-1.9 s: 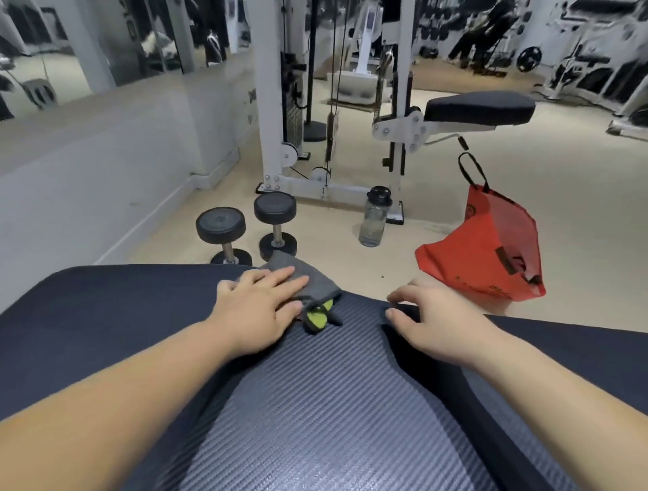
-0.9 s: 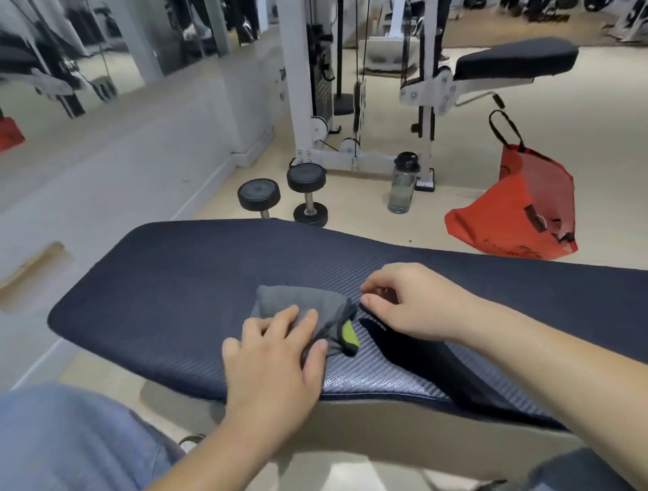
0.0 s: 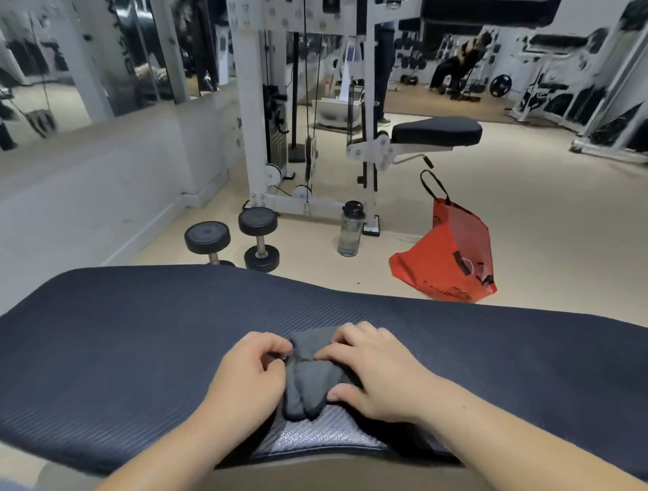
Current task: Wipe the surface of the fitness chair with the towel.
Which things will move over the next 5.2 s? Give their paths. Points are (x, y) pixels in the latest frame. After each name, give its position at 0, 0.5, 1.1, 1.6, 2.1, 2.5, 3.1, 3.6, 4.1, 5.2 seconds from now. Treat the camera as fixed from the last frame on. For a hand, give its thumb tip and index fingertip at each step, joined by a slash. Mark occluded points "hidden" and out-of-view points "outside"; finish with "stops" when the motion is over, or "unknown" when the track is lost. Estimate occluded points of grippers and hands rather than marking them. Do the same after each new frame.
gray and green towel: (314, 371) (377, 311) (494, 317) (450, 339) (449, 390) (561, 369) (500, 347) (541, 329) (572, 319) (570, 393)
left hand: (272, 360)/(294, 348) (320, 320)/(336, 311) (411, 310)/(424, 298) (399, 305)/(410, 299) (401, 336)/(424, 321) (414, 335)/(437, 320) (471, 318)/(480, 313) (490, 319)/(484, 321) (499, 316)/(487, 319) (505, 319)/(486, 323)
right hand: (325, 391)/(317, 350) (376, 330)/(382, 306) (484, 331)/(497, 320) (446, 359)/(453, 336) (449, 423)/(455, 392) (552, 389)/(570, 378) (500, 366)/(501, 347) (538, 344)/(537, 327) (565, 333)/(569, 323) (566, 416)/(567, 403)

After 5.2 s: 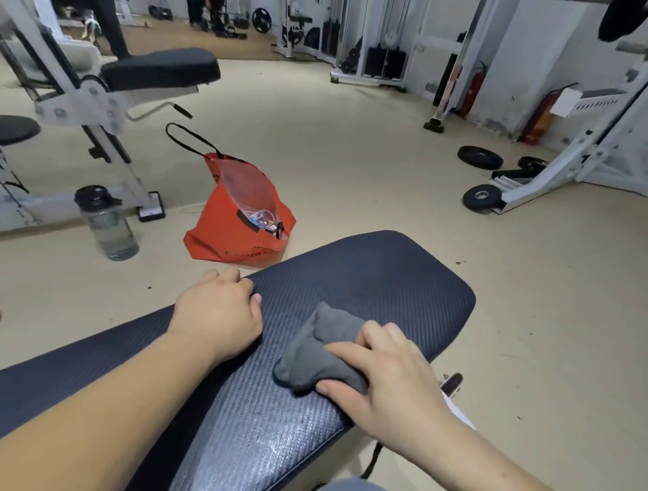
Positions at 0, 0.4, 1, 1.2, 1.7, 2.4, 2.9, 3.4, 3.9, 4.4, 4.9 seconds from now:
gray and green towel: (322, 349) (282, 268) (241, 265) (163, 295) outside outside hidden hidden hidden outside outside
left hand: (257, 291)/(247, 300) (180, 320)/(200, 284) (126, 318)/(157, 283) (70, 332)/(103, 291) outside outside unknown
right hand: (319, 385)/(326, 357) (269, 282)/(288, 271) (228, 269)/(249, 269) (140, 300)/(174, 299) outside outside unknown

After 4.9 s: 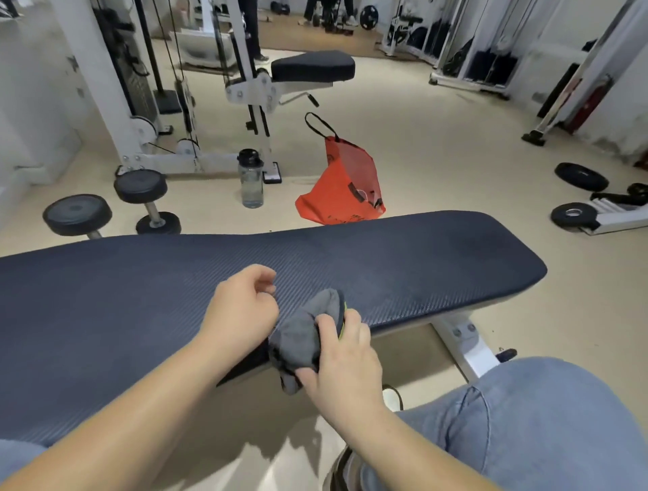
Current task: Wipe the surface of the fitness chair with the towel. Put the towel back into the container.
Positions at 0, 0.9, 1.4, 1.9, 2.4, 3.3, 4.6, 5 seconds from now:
gray and green towel: (304, 336) (533, 284) (514, 229) (405, 207) (305, 229) outside hidden hidden
left hand: (262, 296)/(279, 277) (474, 275)/(481, 270) (456, 241)/(466, 240) (405, 236)/(413, 233) (282, 231)/(291, 218) outside unknown
right hand: (294, 387)/(318, 334) (539, 303)/(541, 280) (514, 227)/(506, 239) (407, 208)/(411, 212) (303, 211)/(310, 213) outside unknown

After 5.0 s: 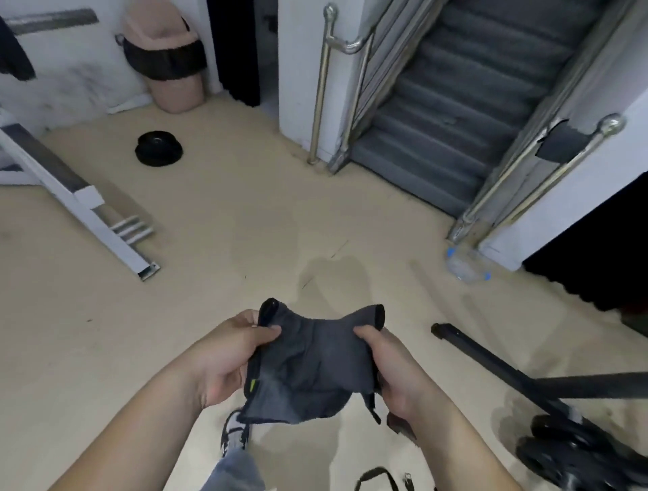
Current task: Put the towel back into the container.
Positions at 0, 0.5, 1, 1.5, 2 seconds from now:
gray and green towel: (312, 364) (391, 225) (449, 173) (485, 147) (520, 165)
left hand: (278, 333)/(279, 329) (390, 206)/(398, 200) (434, 164)/(441, 159) (477, 138)/(479, 146) (522, 155)/(524, 156)
right hand: (356, 331)/(344, 330) (399, 209)/(391, 207) (472, 165)/(453, 170) (521, 141)/(504, 148) (533, 174)/(531, 180)

